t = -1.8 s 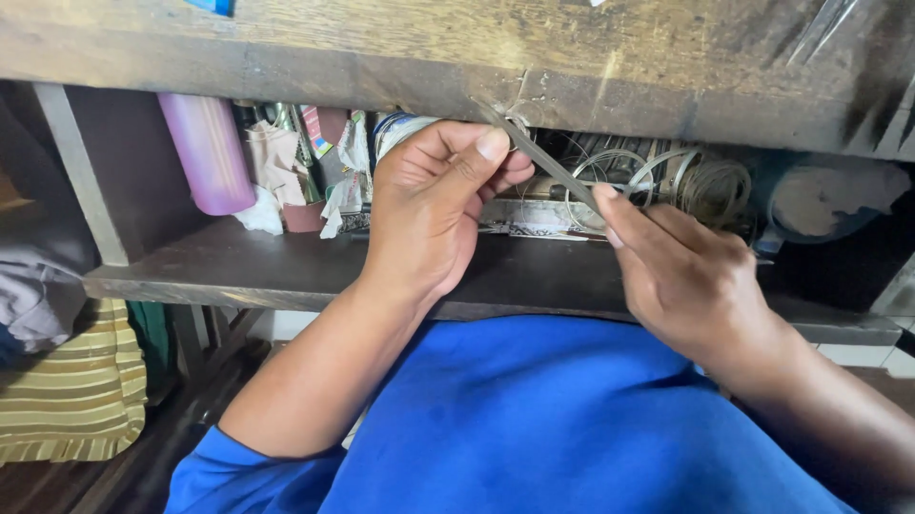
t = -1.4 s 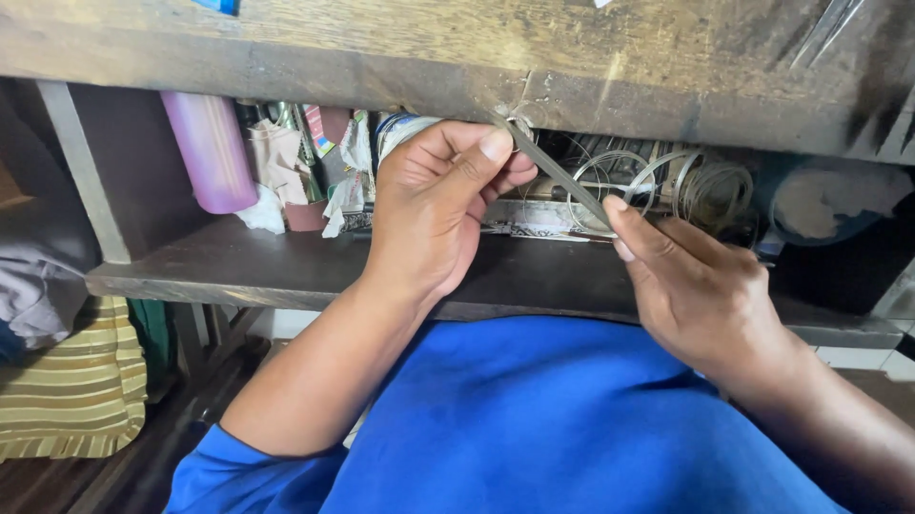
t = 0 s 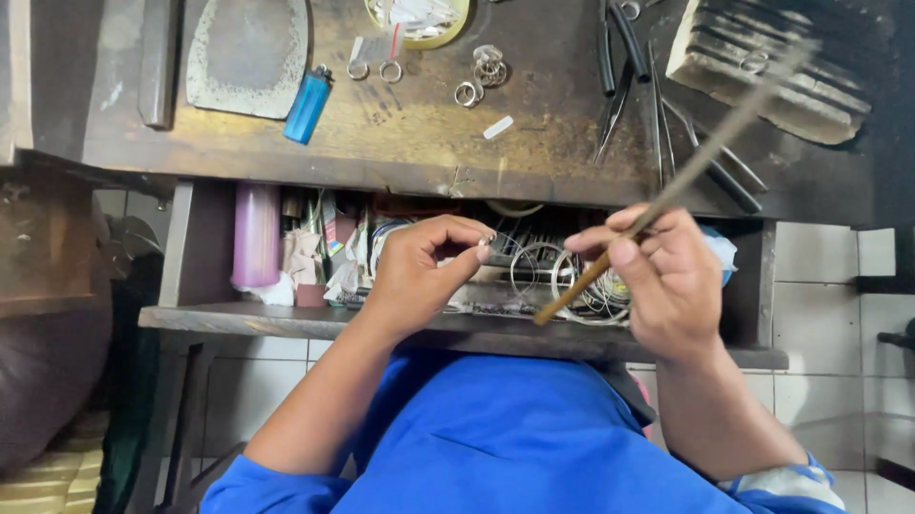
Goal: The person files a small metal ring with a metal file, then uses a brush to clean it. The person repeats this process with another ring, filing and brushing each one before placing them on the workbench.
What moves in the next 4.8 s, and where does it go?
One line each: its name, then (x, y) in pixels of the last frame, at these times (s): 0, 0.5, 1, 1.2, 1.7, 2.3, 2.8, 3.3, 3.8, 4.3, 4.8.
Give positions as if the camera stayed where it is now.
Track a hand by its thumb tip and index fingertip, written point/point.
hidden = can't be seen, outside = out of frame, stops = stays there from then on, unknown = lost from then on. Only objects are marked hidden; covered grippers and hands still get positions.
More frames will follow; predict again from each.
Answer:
metal file with wooden handle: (669, 193) (644, 251) (741, 207) (671, 254) (649, 253) (707, 276) (719, 288) (648, 250) (672, 224) (645, 252) (666, 272)
left hand: (490, 249)/(486, 243) (479, 245)/(479, 240) (472, 238)/(478, 243) (475, 235)/(481, 238) (474, 235)/(475, 235) (476, 247)/(481, 250) (478, 239)/(482, 249) (474, 236)/(479, 246) (473, 238)/(484, 243) (486, 245)/(495, 237) (495, 250)/(495, 233)
right hand: (611, 244)/(606, 223) (679, 254)/(669, 236) (749, 302)/(757, 314) (699, 275)/(685, 271) (695, 274)/(681, 269) (741, 273)/(726, 270) (722, 266)/(709, 259) (704, 281)/(695, 247) (732, 235)/(705, 228) (698, 267)/(688, 250) (682, 256)/(660, 248)

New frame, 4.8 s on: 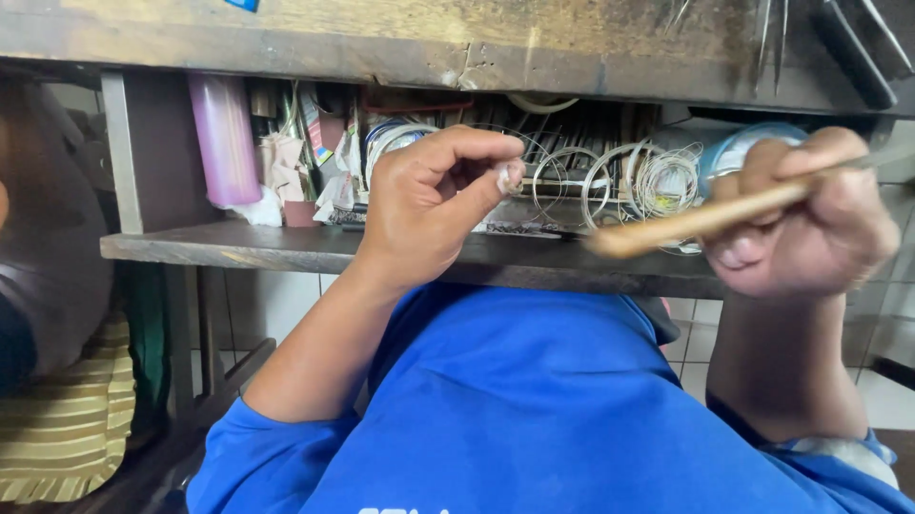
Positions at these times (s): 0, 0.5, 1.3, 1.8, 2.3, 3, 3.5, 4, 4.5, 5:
metal file with wooden handle: (758, 204) (749, 202) (719, 170) (742, 145) (805, 97) outside outside outside outside outside
small metal ring: (509, 177) (509, 179) (507, 179) (523, 160) (472, 60) outside outside outside outside outside
left hand: (518, 171)/(519, 146) (501, 165)/(509, 153) (501, 173)/(504, 154) (512, 147)/(508, 138) (470, 43)/(483, 30) outside outside outside outside outside
right hand: (788, 181)/(757, 170) (785, 180)/(762, 164) (775, 165)/(750, 153) (830, 156)/(794, 144) outside/(840, 95) outside/(601, 19) outside/(603, 21) outside/(596, 17) (629, 16)/(605, 33) (630, 9)/(602, 22)

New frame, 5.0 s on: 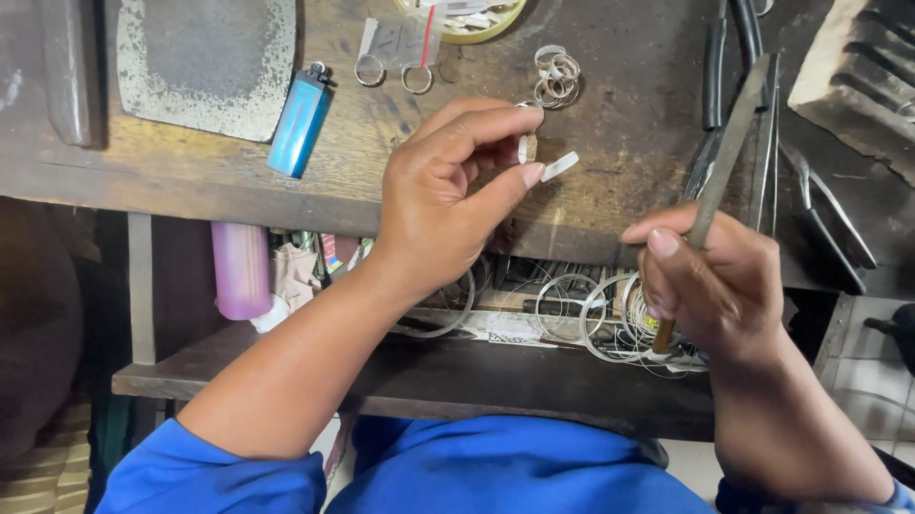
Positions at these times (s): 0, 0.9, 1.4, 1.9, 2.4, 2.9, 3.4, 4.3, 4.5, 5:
small metal ring: (528, 148) (527, 157) (530, 157) (533, 151) (533, 153) (522, 125) (513, 119) (519, 135) (504, 136) (537, 133)
left hand: (534, 168)/(536, 121) (541, 170)/(539, 114) (544, 167)/(546, 135) (537, 169)/(535, 110) (533, 167)/(537, 111) (513, 138)/(521, 97) (494, 118)/(517, 87) (523, 144)/(524, 100) (523, 137)/(523, 110) (528, 127)/(541, 93)

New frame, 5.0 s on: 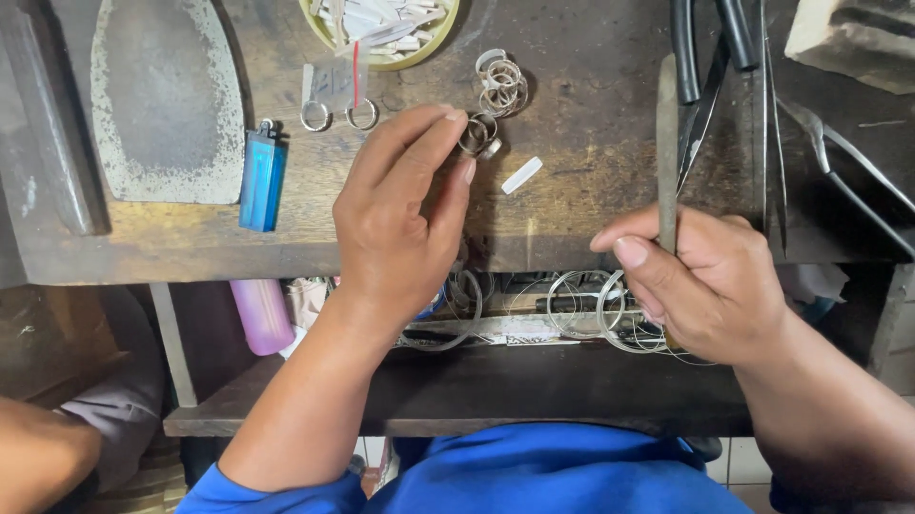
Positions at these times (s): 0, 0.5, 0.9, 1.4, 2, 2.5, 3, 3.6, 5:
metal file with wooden handle: (668, 207) (671, 202) (669, 215) (659, 214) (657, 207) (653, 216) stops
small metal ring: (489, 147) (499, 168) stops
left hand: (460, 153)/(460, 120) (509, 226)/(445, 279) (590, 344)/(559, 343) (627, 411)/(583, 405) (628, 406)/(619, 414) (624, 397)/(546, 417) (616, 382)/(578, 398) (616, 400)/(604, 394) (670, 502)/(613, 484)
right hand: (626, 246)/(598, 242) (630, 244)/(602, 244) (628, 245)/(600, 246) (623, 245)/(597, 252) (619, 245)/(595, 256) (618, 248)/(593, 256) (615, 251)/(591, 258) (614, 258)/(590, 253) (614, 260)/(592, 263)

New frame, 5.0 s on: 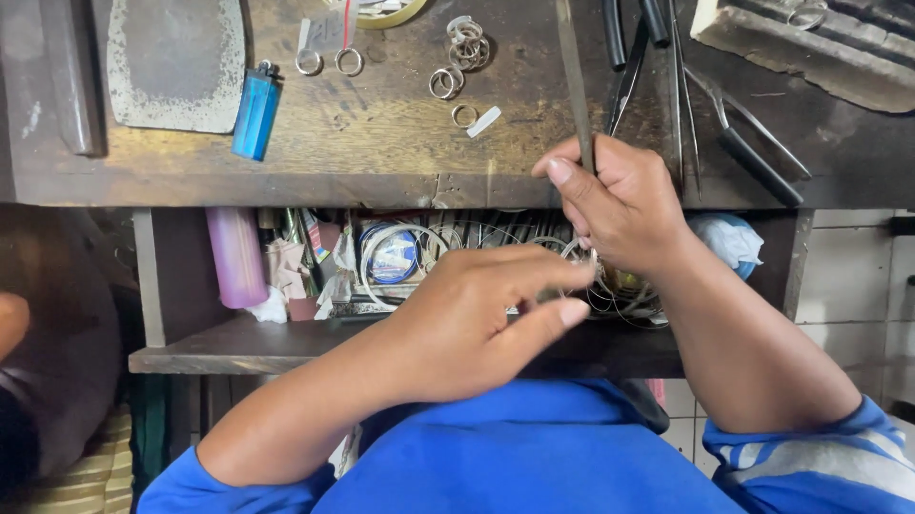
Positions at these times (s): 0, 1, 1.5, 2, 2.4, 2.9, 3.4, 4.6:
metal file with wooden handle: (583, 131) (587, 123) (599, 112) (602, 115) (608, 146) (582, 166) stops
left hand: (585, 306)/(546, 322) (434, 82)/(417, 129) unknown
right hand: (555, 166)/(540, 178) (558, 158)/(540, 172) (573, 147)/(551, 160) (575, 151)/(552, 159) (556, 171)/(548, 170) (519, 220)/(519, 184) (527, 212)/(522, 174) (522, 211)/(520, 178)

